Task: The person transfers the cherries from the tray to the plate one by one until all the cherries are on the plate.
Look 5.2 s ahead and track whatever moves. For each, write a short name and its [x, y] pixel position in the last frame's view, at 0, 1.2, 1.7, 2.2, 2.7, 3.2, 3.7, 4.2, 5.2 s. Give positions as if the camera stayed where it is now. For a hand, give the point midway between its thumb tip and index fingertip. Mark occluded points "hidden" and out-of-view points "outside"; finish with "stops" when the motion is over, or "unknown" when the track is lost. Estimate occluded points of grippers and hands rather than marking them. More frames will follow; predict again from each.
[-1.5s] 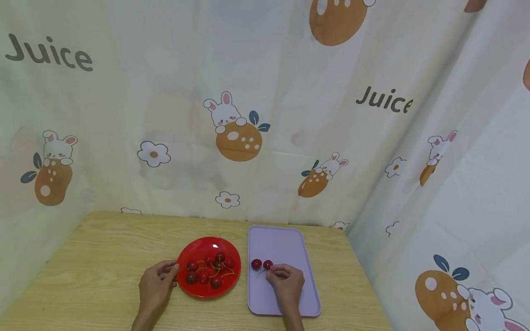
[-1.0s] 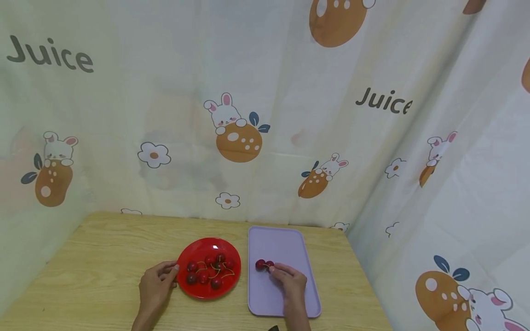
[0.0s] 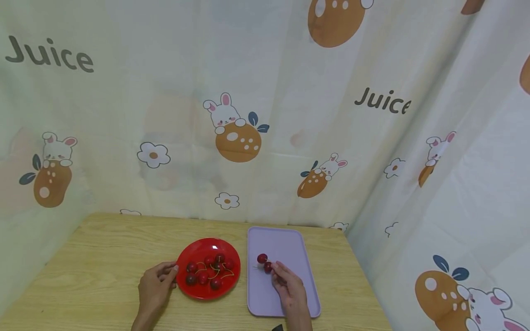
dark red cherry with stem: [263, 258] [256, 256] [252, 256] [247, 258] [243, 255] [238, 255] [235, 253] [232, 252] [222, 251]
right hand: [284, 260] [279, 259] [274, 259] [271, 259] [265, 257] [260, 256] [255, 254] [253, 251] [243, 247]

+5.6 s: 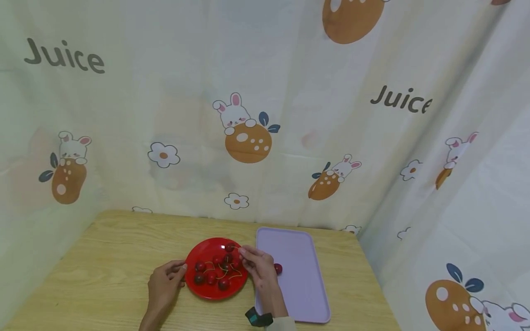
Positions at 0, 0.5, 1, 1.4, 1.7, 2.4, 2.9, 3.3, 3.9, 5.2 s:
dark red cherry with stem: [277, 268] [277, 268] [277, 268] [277, 268] [277, 268] [277, 268] hidden hidden hidden [260, 258]
right hand: [250, 245] [246, 244] [244, 244] [242, 245] [240, 246] [246, 243] [257, 244] [267, 248] [269, 262] [278, 249]

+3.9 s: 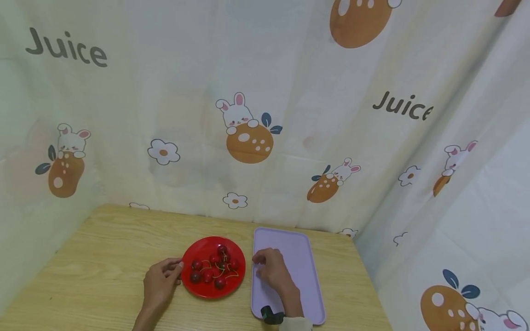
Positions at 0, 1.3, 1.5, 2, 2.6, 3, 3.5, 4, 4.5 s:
dark red cherry with stem: hidden [258, 259] [259, 259] [257, 258] [255, 259] [253, 259] [250, 258] [248, 259] [243, 261]
right hand: [266, 263] [275, 249] [277, 249] [278, 250] [277, 251] [274, 252] [273, 251] [271, 252] [267, 254]

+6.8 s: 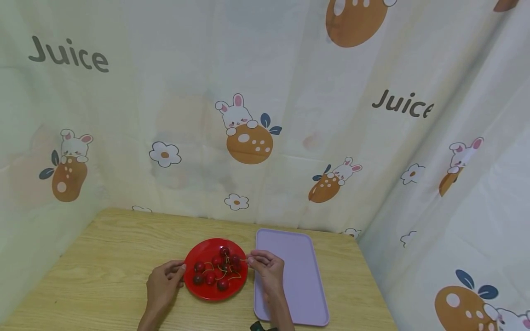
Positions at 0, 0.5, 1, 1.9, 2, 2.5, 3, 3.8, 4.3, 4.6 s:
dark red cherry with stem: [235, 259] [231, 257] [229, 256] [224, 253] [223, 253] [221, 253] [218, 252] [214, 252] stops
right hand: [259, 252] [256, 250] [255, 250] [248, 247] [248, 247] [244, 245] [241, 244] [235, 244] [232, 244] [230, 246]

